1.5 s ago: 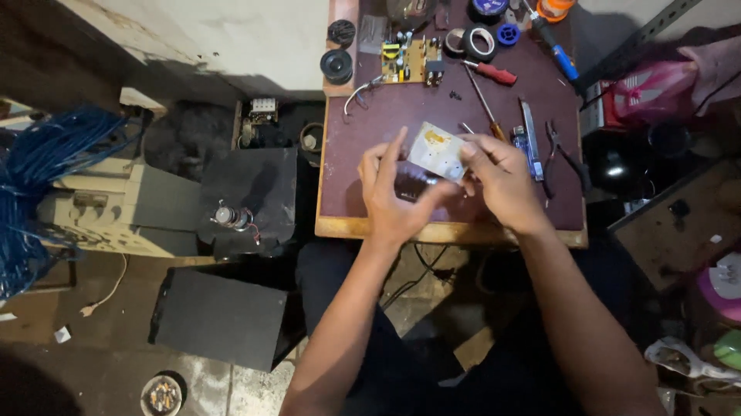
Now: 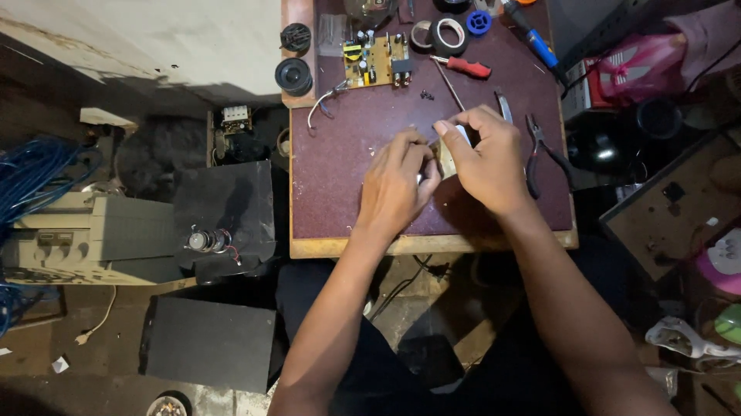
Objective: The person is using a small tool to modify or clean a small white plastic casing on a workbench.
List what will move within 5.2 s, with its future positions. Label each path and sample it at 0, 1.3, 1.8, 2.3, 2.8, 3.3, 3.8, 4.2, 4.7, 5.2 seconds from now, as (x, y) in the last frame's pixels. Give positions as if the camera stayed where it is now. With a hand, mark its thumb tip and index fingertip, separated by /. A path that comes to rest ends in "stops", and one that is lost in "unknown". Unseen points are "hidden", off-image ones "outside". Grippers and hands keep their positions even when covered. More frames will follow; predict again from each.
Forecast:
small white plastic casing: (450, 150) (438, 140) (398, 173) (398, 175) (396, 175) (394, 174) (394, 171) (394, 171) (393, 171) (395, 179)
small screwdriver with grey and red handle: hidden hidden (464, 152) (461, 163) (427, 183) (425, 183) (421, 185) (422, 184) (426, 187) (430, 191)
left hand: (430, 161)/(427, 157) (401, 151)/(398, 158) (411, 199)/(386, 149) (417, 205)/(381, 149) (411, 203)/(384, 157) (410, 202)/(386, 155) (417, 198)/(381, 152) (413, 199)/(382, 152) (412, 200)/(382, 153) (411, 214)/(390, 164)
right hand: (444, 124)/(448, 126) (459, 119)/(455, 122) (458, 151)/(461, 147) (459, 168)/(445, 155) (429, 191)/(417, 176) (426, 187)/(414, 170) (426, 191)/(410, 166) (424, 188)/(414, 165) (420, 187)/(404, 161) (418, 161)/(405, 138)

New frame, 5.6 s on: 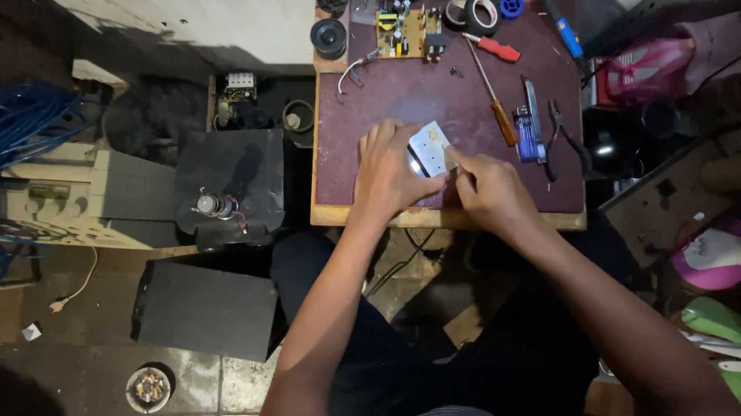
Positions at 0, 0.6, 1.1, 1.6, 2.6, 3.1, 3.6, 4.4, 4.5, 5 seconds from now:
right hand: (461, 172)/(445, 150) (455, 170)/(448, 149) (453, 174)/(440, 139) (459, 165)/(442, 148) (452, 162)/(438, 136) (455, 174)/(438, 144) (444, 172)/(437, 144) (446, 161)/(437, 141) (445, 161)/(438, 140) (448, 153)/(438, 136)

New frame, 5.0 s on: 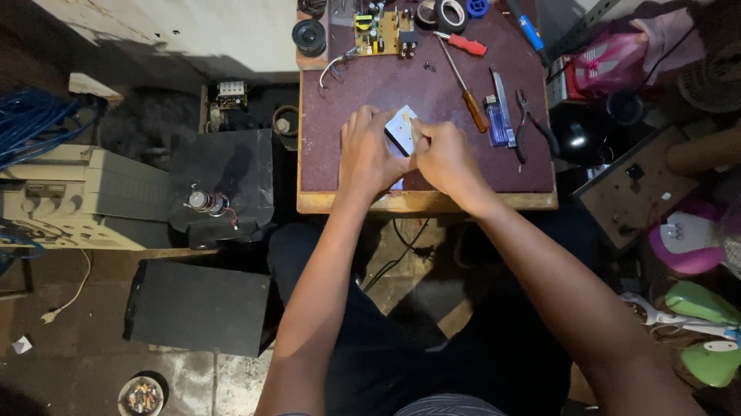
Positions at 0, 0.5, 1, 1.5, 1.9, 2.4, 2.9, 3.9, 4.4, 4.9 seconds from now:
small screwdriver with grey and red handle: hidden (438, 123) (423, 85) (423, 85) (423, 85) (423, 85) (423, 85) (423, 85) (423, 85) (440, 114)
left hand: (420, 158)/(395, 116) (420, 159)/(391, 113) (422, 159)/(391, 116) (419, 163)/(389, 118) (415, 164)/(391, 117) (415, 158)/(385, 114) (411, 144)/(374, 98) (413, 152)/(389, 105) (412, 157)/(383, 116) (416, 155)/(383, 116)
right hand: (423, 137)/(414, 123) (444, 117)/(438, 116) (413, 115)/(420, 105) (412, 120)/(414, 118) (409, 122)/(417, 111) (422, 107)/(424, 106) (434, 123)/(436, 123) (414, 119)/(413, 125) (430, 119)/(426, 115) (446, 138)/(441, 122)

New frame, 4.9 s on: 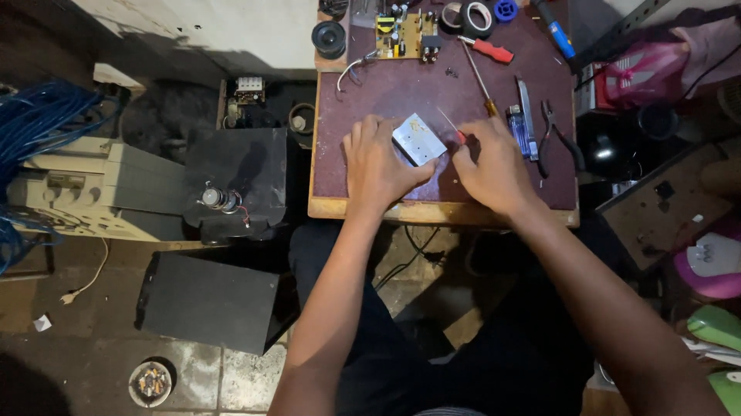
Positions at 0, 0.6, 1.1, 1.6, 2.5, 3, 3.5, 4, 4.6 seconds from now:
small screwdriver with grey and red handle: (460, 136) (446, 151) (442, 146) (438, 149) (436, 149) (452, 137) (462, 136) (465, 116) hidden
left hand: (431, 166)/(400, 124) (430, 167)/(401, 123) (429, 168)/(400, 121) (431, 168)/(400, 121) (429, 163)/(397, 119) (431, 165)/(405, 111) (438, 165)/(411, 108) stops
right hand: (464, 149)/(460, 131) (449, 168)/(440, 150) (447, 165)/(440, 143) (436, 169)/(433, 138) (437, 156)/(429, 131) (450, 160)/(440, 134) (453, 157)/(440, 135) (445, 161)/(434, 143) (436, 151)/(434, 140)

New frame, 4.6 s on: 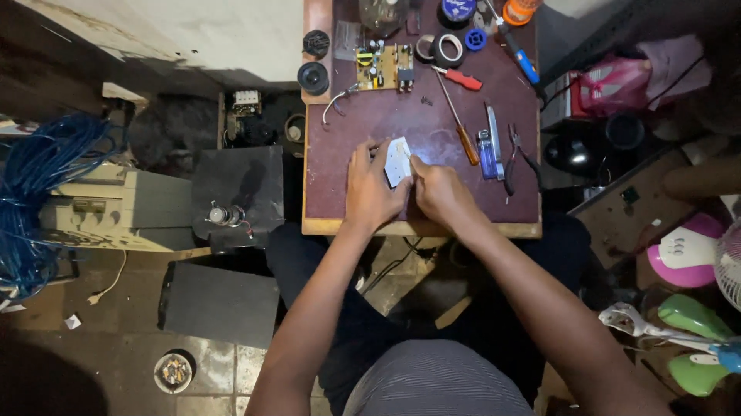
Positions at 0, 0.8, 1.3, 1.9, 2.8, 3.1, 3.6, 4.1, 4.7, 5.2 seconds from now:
right hand: (414, 175)/(413, 163) (412, 175)/(407, 156) (414, 170)/(409, 151) (409, 168)/(404, 148) (414, 173)/(408, 148) (412, 167)/(405, 144) (414, 171)/(405, 151) (413, 169)/(406, 147) (416, 173)/(411, 151) (410, 163)/(402, 142)

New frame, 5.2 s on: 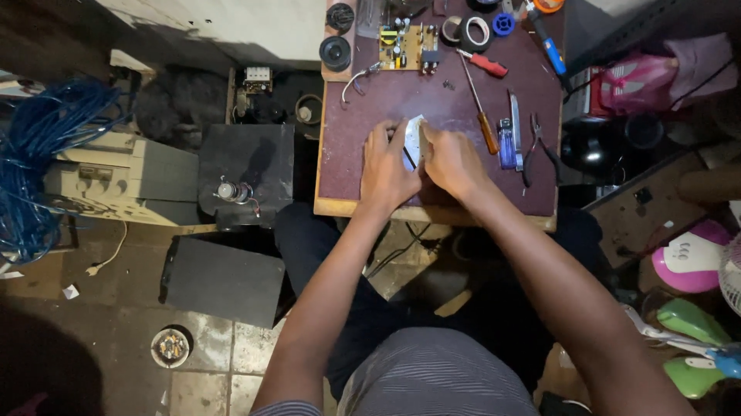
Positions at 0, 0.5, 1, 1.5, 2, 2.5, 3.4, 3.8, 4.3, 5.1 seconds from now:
small white plastic casing: (413, 142) (415, 142) (413, 141) (415, 143) (413, 141) (414, 143) (421, 145) (406, 137) (387, 131) (387, 130)
small screwdriver with grey and red handle: hidden hidden hidden hidden hidden hidden (455, 157) (450, 172) (437, 180) (460, 122)
left hand: (422, 163)/(406, 122) (423, 160)/(407, 120) (419, 162)/(408, 121) (425, 162)/(407, 122) (423, 162)/(407, 121) (424, 162)/(409, 121) (433, 166)/(405, 121) (425, 154)/(379, 118) (408, 142)/(359, 120) (408, 142)/(357, 120)
right hand: (428, 148)/(421, 126) (430, 161)/(424, 139) (430, 137)/(423, 118) (435, 147)/(428, 131) (429, 147)/(422, 128) (431, 149)/(423, 132) (451, 169)/(452, 144) (449, 175)/(440, 159) (442, 186)/(422, 170) (456, 127)/(459, 124)

